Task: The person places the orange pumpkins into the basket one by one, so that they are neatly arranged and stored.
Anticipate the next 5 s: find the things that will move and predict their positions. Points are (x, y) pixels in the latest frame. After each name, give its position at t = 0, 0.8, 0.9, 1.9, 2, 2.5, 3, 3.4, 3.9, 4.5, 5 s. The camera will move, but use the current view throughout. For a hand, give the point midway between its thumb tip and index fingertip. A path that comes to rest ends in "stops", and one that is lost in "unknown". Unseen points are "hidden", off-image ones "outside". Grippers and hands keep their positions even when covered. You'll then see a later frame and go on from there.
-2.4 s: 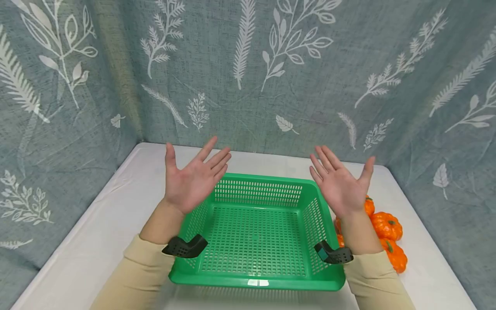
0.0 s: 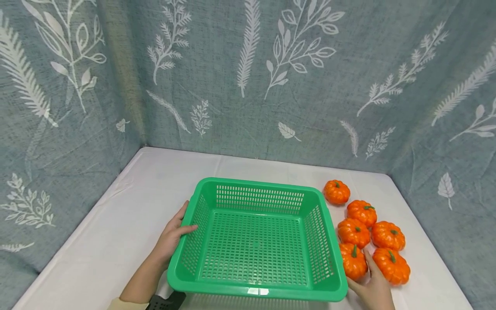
orange pumpkin: hidden (368, 247) (369, 243) (260, 187) (249, 192) (227, 208) (221, 217) stops

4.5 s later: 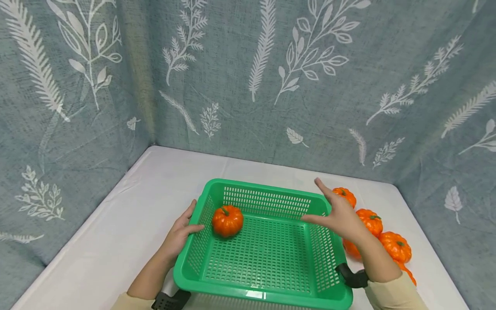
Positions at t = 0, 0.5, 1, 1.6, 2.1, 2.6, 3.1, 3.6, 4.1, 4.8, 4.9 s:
orange pumpkin: (405, 275) (405, 275) (405, 275) (396, 278) (395, 278) (398, 267) (400, 254) (389, 220) (356, 195) (302, 191) (299, 190)
right hand: (297, 196) (357, 221) (384, 261) (381, 271) (379, 271) unknown

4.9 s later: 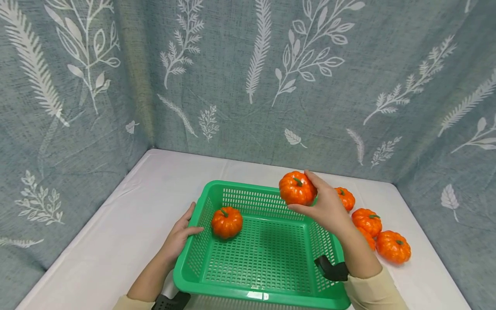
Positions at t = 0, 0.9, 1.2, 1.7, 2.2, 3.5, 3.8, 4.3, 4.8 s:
orange pumpkin: (298, 189) (265, 212) (261, 220) (259, 225) stops
right hand: (286, 187) (254, 209) (251, 217) (248, 223) (248, 222) (268, 208) (289, 198) (333, 198) (348, 221)

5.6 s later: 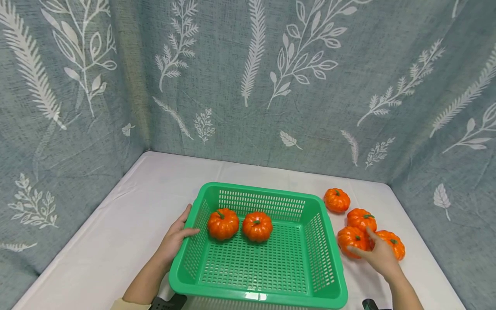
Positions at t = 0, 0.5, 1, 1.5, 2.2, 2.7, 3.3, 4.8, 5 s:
orange pumpkin: (353, 242) (354, 242) (354, 242) (355, 242) (358, 232) (358, 224) (346, 208) (294, 195) (291, 201)
right hand: (344, 234) (342, 236) (342, 237) (344, 238) (346, 230) (345, 220) (335, 203) (284, 193) (281, 199)

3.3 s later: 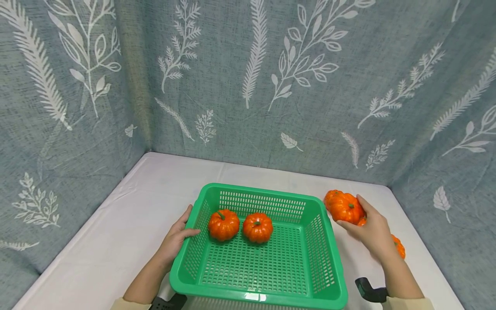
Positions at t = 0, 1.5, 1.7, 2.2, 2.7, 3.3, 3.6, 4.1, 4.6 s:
orange pumpkin: (346, 209) (295, 196) (292, 202) (289, 221) (288, 229) (289, 231) (290, 231) (291, 232) (294, 233)
right hand: (335, 204) (285, 194) (281, 200) (278, 217) (277, 224) (279, 227) (279, 229) (281, 230) (280, 221)

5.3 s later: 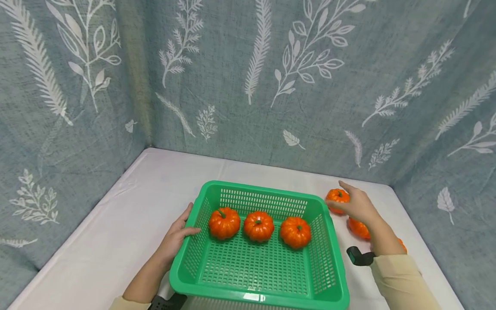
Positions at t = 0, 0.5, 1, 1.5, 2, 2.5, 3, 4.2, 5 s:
orange pumpkin: (338, 201) (338, 201) (338, 201) (337, 201) (336, 201) (336, 201) (335, 200) (340, 188) (318, 180)
right hand: (320, 189) (324, 187) (325, 193) (326, 197) (327, 201) (327, 200) (326, 200) (329, 187) (309, 179)

